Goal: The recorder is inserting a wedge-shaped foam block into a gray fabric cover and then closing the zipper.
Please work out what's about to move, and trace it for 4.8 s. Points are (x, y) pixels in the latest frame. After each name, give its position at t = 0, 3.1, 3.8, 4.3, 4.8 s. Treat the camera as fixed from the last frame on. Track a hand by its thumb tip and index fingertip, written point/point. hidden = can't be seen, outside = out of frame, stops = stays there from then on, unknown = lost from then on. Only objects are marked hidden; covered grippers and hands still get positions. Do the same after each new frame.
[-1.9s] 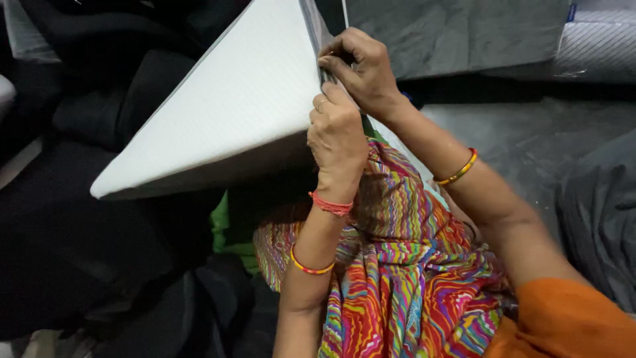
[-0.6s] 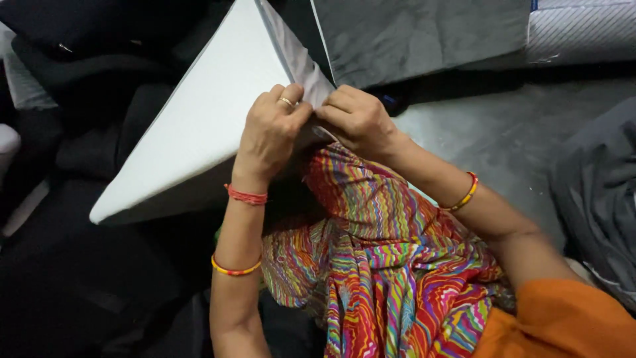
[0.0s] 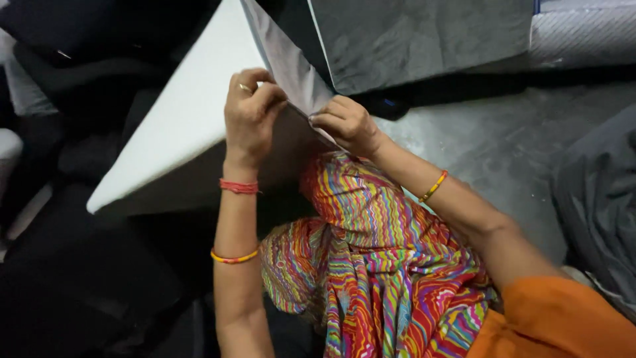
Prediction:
foam wedge in gray and white zippered cover: (219, 124) (210, 200) (213, 236) (221, 234) (219, 216)
left hand: (283, 102)/(277, 96) (46, 225)/(44, 219) (55, 252)/(50, 259) unknown
right hand: (316, 131)/(314, 123) (166, 208)/(139, 160) (131, 201)/(110, 164) (134, 286)/(112, 247) (165, 247)/(133, 196)

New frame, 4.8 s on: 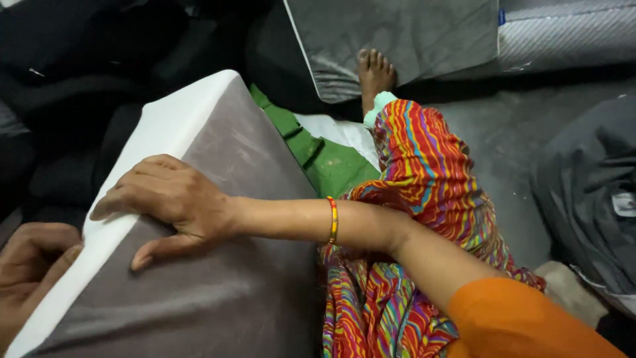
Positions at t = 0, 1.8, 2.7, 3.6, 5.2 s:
foam wedge in gray and white zippered cover: (194, 234) (224, 153) (289, 130) (275, 110) (266, 123)
right hand: (133, 271)/(99, 216) (385, 110)/(422, 101) (368, 87)/(374, 81) (360, 160)/(365, 154) unknown

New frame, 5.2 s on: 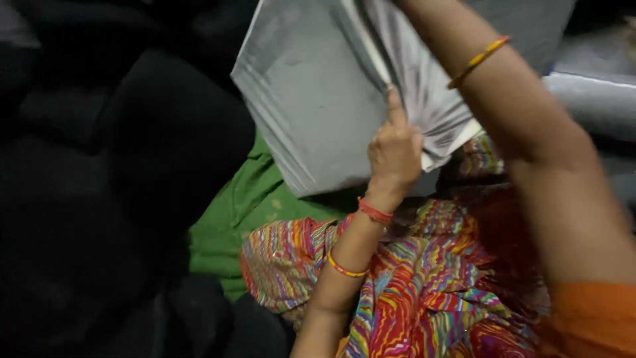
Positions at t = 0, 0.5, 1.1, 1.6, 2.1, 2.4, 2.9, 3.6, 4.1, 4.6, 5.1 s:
foam wedge in gray and white zippered cover: (343, 89) (343, 87) (342, 89) (363, 92) (381, 79) (387, 80) (409, 70) (375, 102) (384, 98) (396, 81) (379, 98)
left hand: (417, 131)/(385, 89) (419, 138)/(386, 96) (422, 138)/(390, 94) (426, 133)/(394, 96) (432, 145)/(410, 131) (431, 140)/(415, 148) (371, 147)/(363, 151) (409, 152)/(398, 154) (426, 161)/(409, 159) (416, 165)/(407, 167) (398, 168)/(396, 162)

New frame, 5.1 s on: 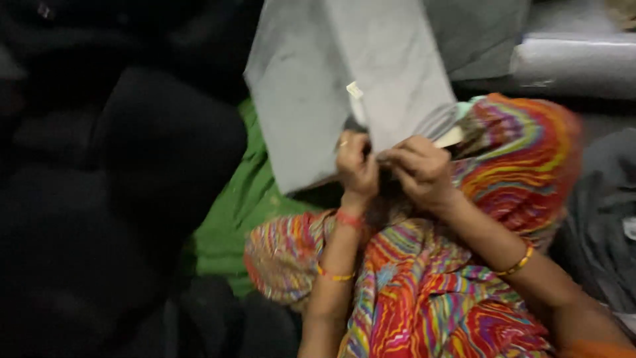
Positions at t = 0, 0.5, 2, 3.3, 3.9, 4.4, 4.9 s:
foam wedge in gray and white zippered cover: (343, 85) (333, 96) (347, 79) (341, 82) (347, 77) (353, 89) (348, 99)
left hand: (370, 151)/(367, 146) (368, 152)/(364, 148) (359, 150)/(354, 139) (383, 158)/(372, 166) (382, 161)/(373, 165) (385, 170)/(371, 164) (365, 154)/(371, 142)
right hand: (389, 164)/(386, 156) (389, 161)/(387, 149) (385, 170)/(384, 159) (344, 96)/(354, 88) (359, 128)/(370, 118) (400, 186)/(396, 173) (396, 162)/(381, 147)

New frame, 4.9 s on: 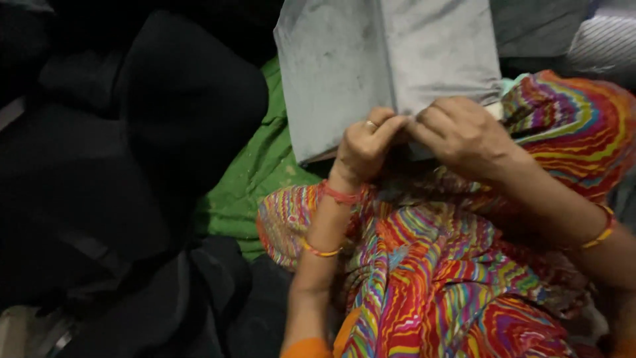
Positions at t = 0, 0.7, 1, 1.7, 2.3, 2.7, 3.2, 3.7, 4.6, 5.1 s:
foam wedge in gray and white zippered cover: (383, 65) (365, 69) (349, 76) (371, 60) (370, 57) (346, 56) (353, 48) (340, 34) (354, 51) (346, 80)
left hand: (392, 129)/(402, 116) (283, 109)/(282, 106) (361, 156)/(343, 151) (370, 178)/(367, 181) (385, 155)/(374, 150) (377, 144)/(364, 149) (390, 150)/(382, 136) (385, 107)/(376, 105) (350, 175)/(341, 175) (322, 219)/(312, 220)
right hand: (426, 141)/(413, 123) (436, 138)/(461, 88) (393, 165)/(404, 137) (394, 160)/(391, 140) (406, 133)/(419, 130) (388, 125)/(395, 118) (402, 127)/(416, 119) (369, 241)/(381, 230) (365, 174)/(364, 162) (343, 226)/(342, 214)

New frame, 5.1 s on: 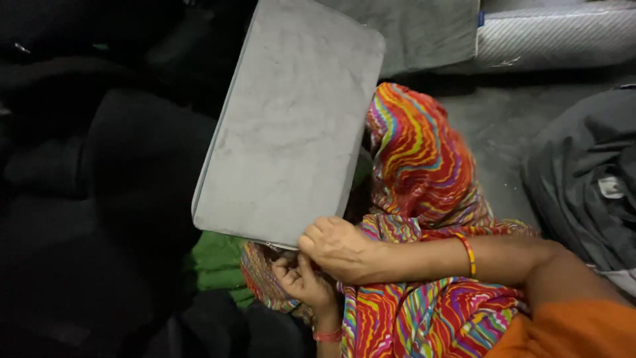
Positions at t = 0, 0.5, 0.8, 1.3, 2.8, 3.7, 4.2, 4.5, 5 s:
foam wedge in gray and white zippered cover: (288, 124) (288, 109) (283, 112) (285, 119) (286, 117) (285, 112) stops
left hand: (302, 255)/(293, 258) (319, 249)/(310, 248) (321, 247)/(315, 247) (324, 248)/(311, 239) (318, 242)/(314, 248) (321, 239)/(323, 243) (323, 225)/(324, 228) (319, 232)/(296, 229) (328, 238)/(308, 232)
right hand: (317, 258)/(314, 248) (325, 240)/(328, 233) (331, 244)/(343, 227) (339, 247)/(345, 235) (331, 244)/(333, 235) (347, 246)/(338, 236) (324, 230)/(308, 216) (308, 246)/(281, 233) (298, 251)/(298, 241)

